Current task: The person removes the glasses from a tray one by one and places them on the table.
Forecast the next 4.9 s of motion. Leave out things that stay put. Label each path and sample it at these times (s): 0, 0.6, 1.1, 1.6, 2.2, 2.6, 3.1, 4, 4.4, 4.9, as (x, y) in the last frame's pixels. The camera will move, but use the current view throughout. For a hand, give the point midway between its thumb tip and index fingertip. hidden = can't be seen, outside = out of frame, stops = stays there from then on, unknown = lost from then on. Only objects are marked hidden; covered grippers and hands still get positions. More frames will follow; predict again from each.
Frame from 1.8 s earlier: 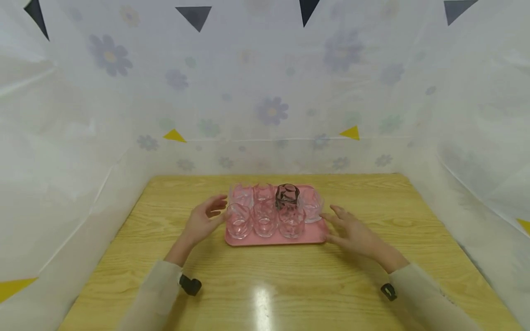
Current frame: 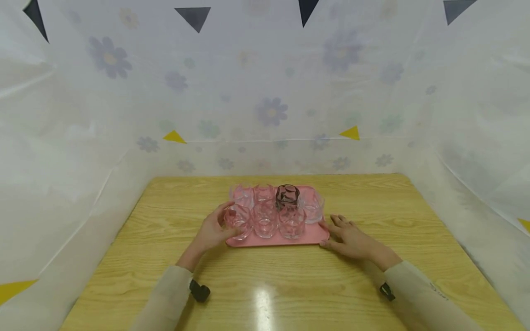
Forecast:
pink-tinted faceted glass: (237, 222) (237, 222) (232, 220) (213, 210) (193, 203) (179, 201) (169, 200) stops
left hand: (241, 216) (242, 217) (236, 214) (217, 205) (194, 197) (182, 194) (171, 192) (165, 190) (167, 181) (197, 185)

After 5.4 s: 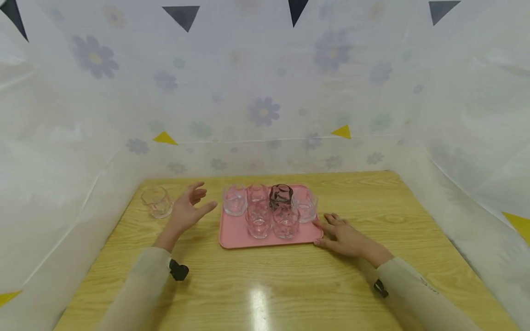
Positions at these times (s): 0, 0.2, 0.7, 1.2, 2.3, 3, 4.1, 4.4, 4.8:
clear colourless faceted glass: (234, 200) (234, 200) (234, 200) (234, 200) (234, 200) (231, 200) (196, 201) (190, 201) (185, 200)
left hand: (212, 193) (218, 194) (229, 197) (232, 196) (235, 195) (233, 195) (198, 195) (192, 198) (186, 198)

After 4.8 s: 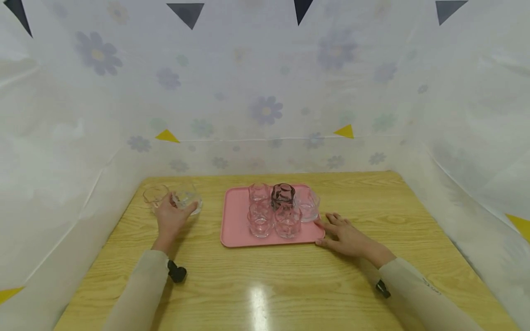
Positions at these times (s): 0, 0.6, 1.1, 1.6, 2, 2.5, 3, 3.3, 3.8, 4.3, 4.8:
left hand: (188, 197) (186, 196) (185, 193) (189, 184) (215, 190) (243, 203) (255, 211) (258, 214) (261, 216) stops

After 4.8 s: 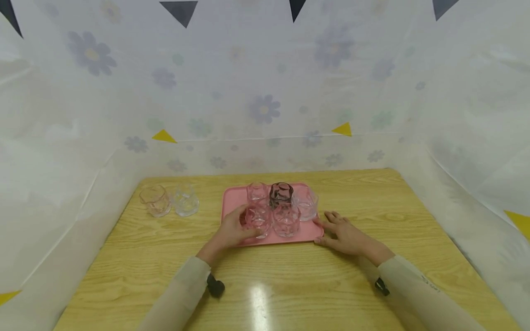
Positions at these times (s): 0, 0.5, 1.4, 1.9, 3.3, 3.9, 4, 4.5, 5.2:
pink-tinted faceted glass: (258, 220) (246, 216) (209, 210) (186, 217) (149, 225) stops
left hand: (262, 219) (251, 211) (212, 209) (189, 215) (150, 224) (148, 224) (148, 224) (147, 224) (150, 206)

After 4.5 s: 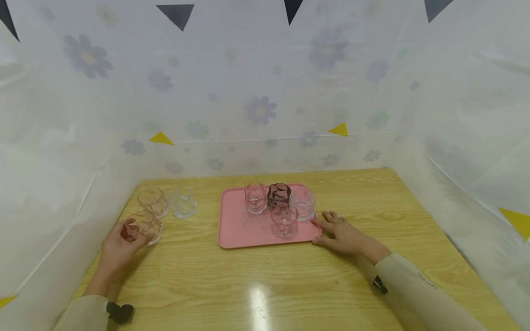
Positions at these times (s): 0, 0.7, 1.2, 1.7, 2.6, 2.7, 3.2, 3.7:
left hand: (145, 227) (148, 209) (190, 201) (228, 198) (255, 195) (256, 195) stops

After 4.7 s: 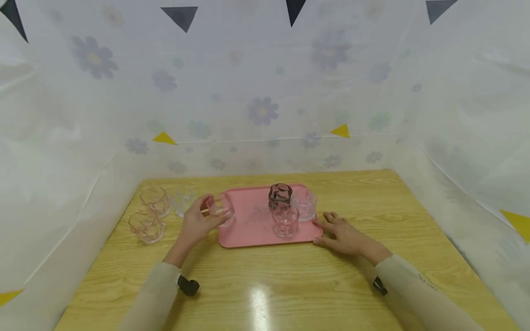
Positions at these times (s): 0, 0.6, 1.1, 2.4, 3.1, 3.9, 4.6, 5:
pink-tinted faceted glass: hidden (196, 217) (186, 222) (179, 221) stops

